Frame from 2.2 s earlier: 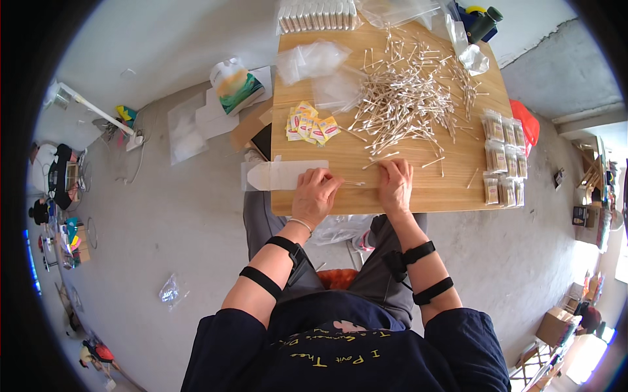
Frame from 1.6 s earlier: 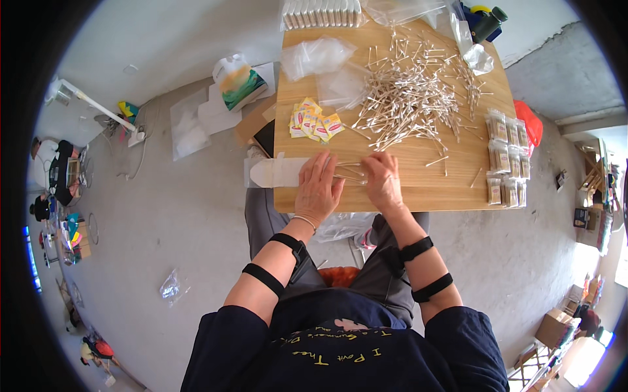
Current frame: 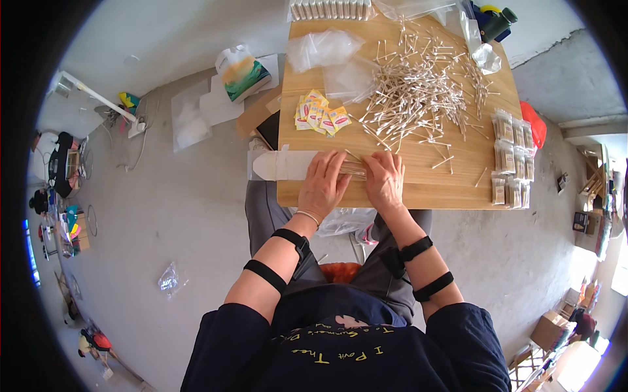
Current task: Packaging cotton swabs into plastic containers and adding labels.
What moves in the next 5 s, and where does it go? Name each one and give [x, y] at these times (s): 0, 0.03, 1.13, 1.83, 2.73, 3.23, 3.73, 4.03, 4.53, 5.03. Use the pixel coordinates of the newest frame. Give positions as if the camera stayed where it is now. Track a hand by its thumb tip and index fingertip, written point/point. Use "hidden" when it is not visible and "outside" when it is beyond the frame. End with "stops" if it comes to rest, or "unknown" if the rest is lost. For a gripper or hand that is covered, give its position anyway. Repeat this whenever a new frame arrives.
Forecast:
right hand: [367, 169]/[366, 159] [365, 169]/[363, 159] [355, 161]/[354, 158] [372, 171]/[367, 153] [399, 149]/[402, 151] [401, 168]/[404, 166] [370, 179]/[371, 170] [369, 174]/[371, 170] [359, 218]/[366, 217] [361, 206]/[366, 204]

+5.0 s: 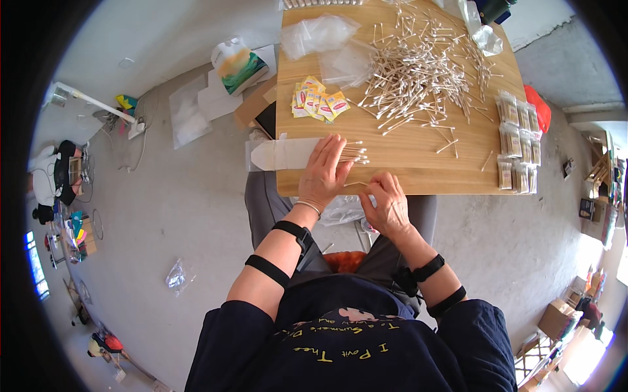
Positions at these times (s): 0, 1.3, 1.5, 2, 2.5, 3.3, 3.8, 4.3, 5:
single cotton swab: hidden [387, 178] [380, 187] [363, 204] [368, 206] [368, 207] [346, 216] hidden hidden
left hand: [349, 162]/[343, 139] [374, 193]/[366, 172] [367, 192]/[370, 180] [347, 199]/[370, 191] [354, 201]/[367, 194] [358, 198]/[369, 184] [341, 203]/[346, 200] [329, 188]/[319, 173] [344, 168]/[344, 141]
right hand: [364, 192]/[369, 190] [397, 176]/[398, 175] [391, 184]/[392, 184] [370, 209]/[363, 212] [375, 208]/[365, 215] [379, 206]/[365, 218] [350, 215]/[350, 223] [346, 175]/[352, 171] [353, 190]/[355, 186]

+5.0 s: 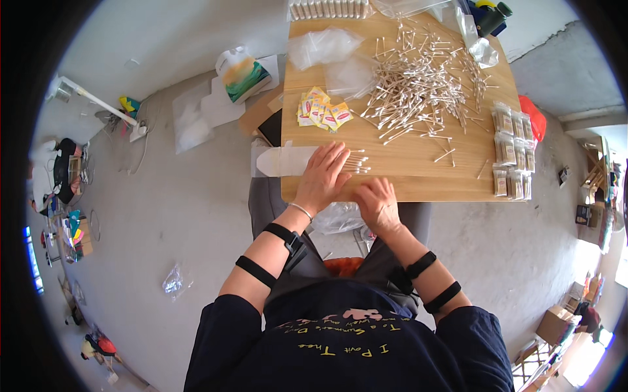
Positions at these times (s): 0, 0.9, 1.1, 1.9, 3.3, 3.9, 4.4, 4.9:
bunch of cotton swabs: [353, 162] [352, 165] [353, 166] [336, 164] stops
left hand: [347, 176]/[347, 150] [347, 175]/[346, 151] [349, 177]/[345, 149] [325, 163]/[317, 134] [316, 153]/[313, 133] [308, 153]/[311, 131] [309, 156]/[314, 134] [303, 155]/[306, 133]
right hand: [355, 197]/[356, 193] [366, 158]/[361, 148] [392, 137]/[389, 129] [336, 188]/[350, 155] [355, 151]/[353, 132] [346, 170]/[357, 136] [358, 146]/[363, 124] [360, 138]/[362, 135]

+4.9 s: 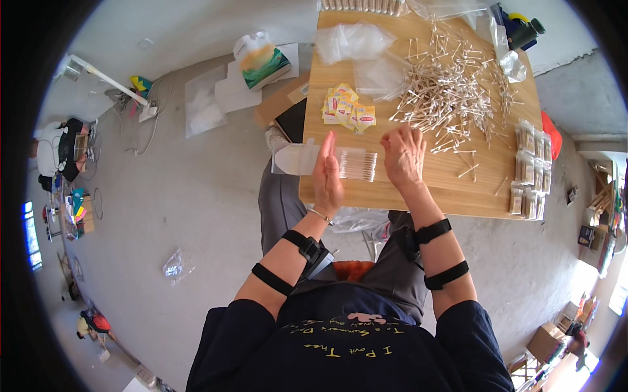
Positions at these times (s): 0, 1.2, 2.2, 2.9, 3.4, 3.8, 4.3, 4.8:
left hand: [326, 155]/[329, 132] [335, 151]/[340, 129] [362, 202]/[353, 174] [362, 196]/[352, 167] [363, 195]/[352, 169] [359, 189]/[353, 164] [357, 183]/[354, 159] [353, 180]/[353, 158]
right hand: [384, 142]/[386, 139] [342, 193]/[365, 154] [352, 190]/[367, 149] [352, 192]/[365, 150] unknown

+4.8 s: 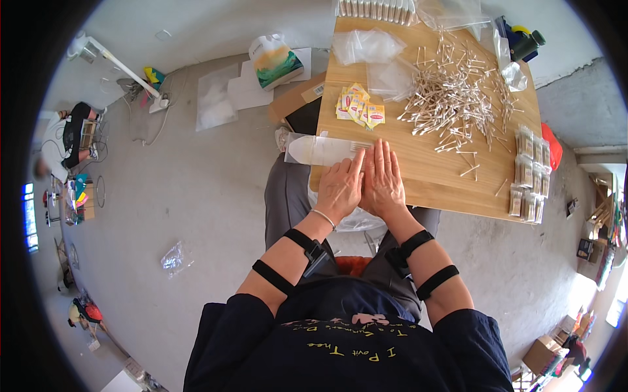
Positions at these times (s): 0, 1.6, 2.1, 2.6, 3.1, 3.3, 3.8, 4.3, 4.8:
single cotton swab: hidden hidden hidden hidden hidden hidden [367, 174] [361, 197] [366, 199]
left hand: [361, 174]/[362, 154] [336, 167]/[325, 144] [338, 167]/[328, 145] [340, 164]/[330, 143] [340, 163]/[331, 143] [340, 163]/[332, 143] [352, 165]/[348, 149] [362, 174]/[364, 176] [358, 162]/[350, 132]
right hand: [361, 177]/[373, 146] [378, 173]/[379, 167] [376, 171]/[378, 165] [374, 169]/[377, 164] [373, 167]/[375, 162] [374, 167]/[376, 164] [380, 167]/[383, 165] [371, 195]/[375, 191] [372, 202]/[372, 199]

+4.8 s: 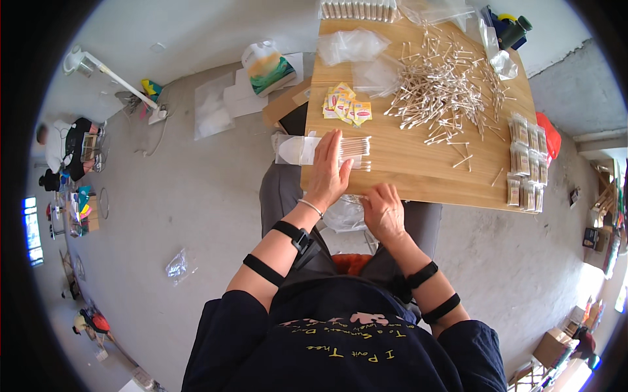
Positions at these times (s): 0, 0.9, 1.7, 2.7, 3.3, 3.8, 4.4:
single cotton swab: hidden hidden hidden [433, 137] [351, 143] hidden hidden
left hand: [348, 159]/[338, 130] [328, 147]/[333, 129] [325, 141]/[333, 124] [338, 138]/[345, 122] unknown
right hand: [365, 199]/[365, 196] [375, 149]/[373, 136] [355, 166]/[367, 135] [431, 145]/[431, 151] [370, 144]/[369, 141] [368, 143]/[366, 131] [340, 184]/[362, 144]

